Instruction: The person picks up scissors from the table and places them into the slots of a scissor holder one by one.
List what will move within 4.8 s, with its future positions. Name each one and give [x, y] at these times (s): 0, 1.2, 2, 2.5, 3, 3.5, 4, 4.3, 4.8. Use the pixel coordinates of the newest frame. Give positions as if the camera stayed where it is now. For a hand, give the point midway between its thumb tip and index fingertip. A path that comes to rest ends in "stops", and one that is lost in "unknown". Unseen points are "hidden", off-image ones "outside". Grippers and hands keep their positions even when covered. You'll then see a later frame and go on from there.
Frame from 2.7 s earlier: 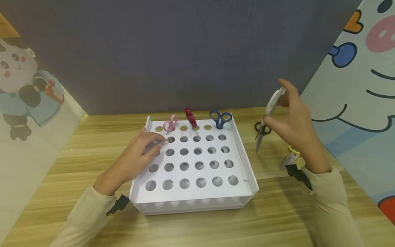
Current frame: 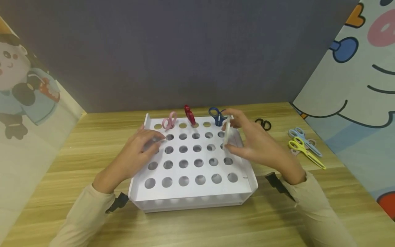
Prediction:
black scissors: [263, 126] [263, 126] [260, 129] [260, 129] [261, 130] [259, 134] [259, 141] [261, 145] [261, 138]
right hand: [227, 130] [255, 112] [258, 133] [260, 137] [261, 133] [259, 133] [258, 142] [258, 144] [255, 129]

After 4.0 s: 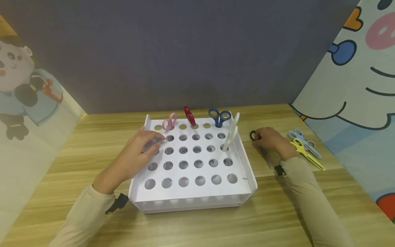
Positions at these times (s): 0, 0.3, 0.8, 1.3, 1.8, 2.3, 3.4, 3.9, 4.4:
black scissors: [259, 142] [261, 145] [261, 139] [261, 137] [260, 134] [256, 132] [294, 122] [272, 130] [214, 132]
right hand: [258, 143] [258, 145] [254, 130] [253, 128] [253, 126] [252, 123] [305, 108] [286, 121] [223, 123]

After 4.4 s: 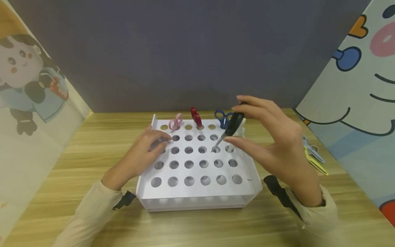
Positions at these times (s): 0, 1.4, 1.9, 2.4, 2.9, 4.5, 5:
black scissors: [229, 130] [202, 141] stops
yellow scissors: [314, 161] [314, 161] [314, 161] [314, 161] [314, 161] hidden [303, 154]
right hand: [233, 123] [201, 144] [201, 138] [203, 138] [228, 138] unknown

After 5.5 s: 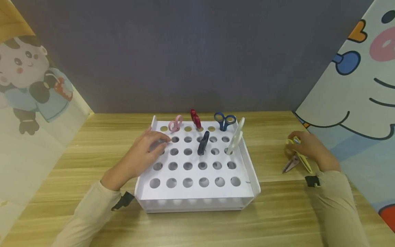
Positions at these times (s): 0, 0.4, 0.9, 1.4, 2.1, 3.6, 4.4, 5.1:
yellow scissors: [298, 152] [294, 147] [291, 141] [284, 138] [279, 135] [184, 139] [172, 136] [169, 149]
right hand: [290, 142] [287, 139] [284, 132] [282, 130] [279, 130] [182, 144] [166, 138] [166, 145]

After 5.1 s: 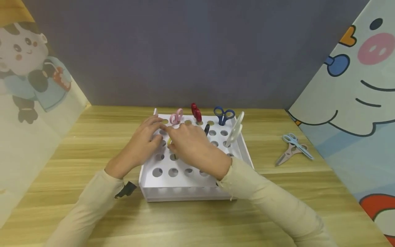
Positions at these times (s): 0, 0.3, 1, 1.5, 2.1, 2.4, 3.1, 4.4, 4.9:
light blue scissors: [297, 145] [297, 145] [297, 145] [297, 145] [297, 145] [297, 145] [291, 136] [291, 139] [291, 139]
left hand: [164, 132] [165, 133] [166, 134] [166, 134] [166, 134] [166, 133] [165, 133] [157, 127] [156, 126]
right hand: [168, 137] [180, 139] [226, 135] [269, 122] [286, 114] [285, 119] [293, 136] [289, 142] [288, 142]

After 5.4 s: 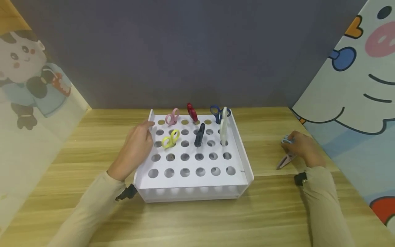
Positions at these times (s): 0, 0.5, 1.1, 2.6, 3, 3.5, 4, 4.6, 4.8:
light blue scissors: [288, 141] [290, 135] [289, 134] [270, 122] [263, 133] [245, 151] [237, 163] [235, 166] [234, 165]
right hand: [290, 143] [285, 131] [285, 125] [274, 123] [269, 135] [254, 154] [240, 171] [242, 168] [248, 161]

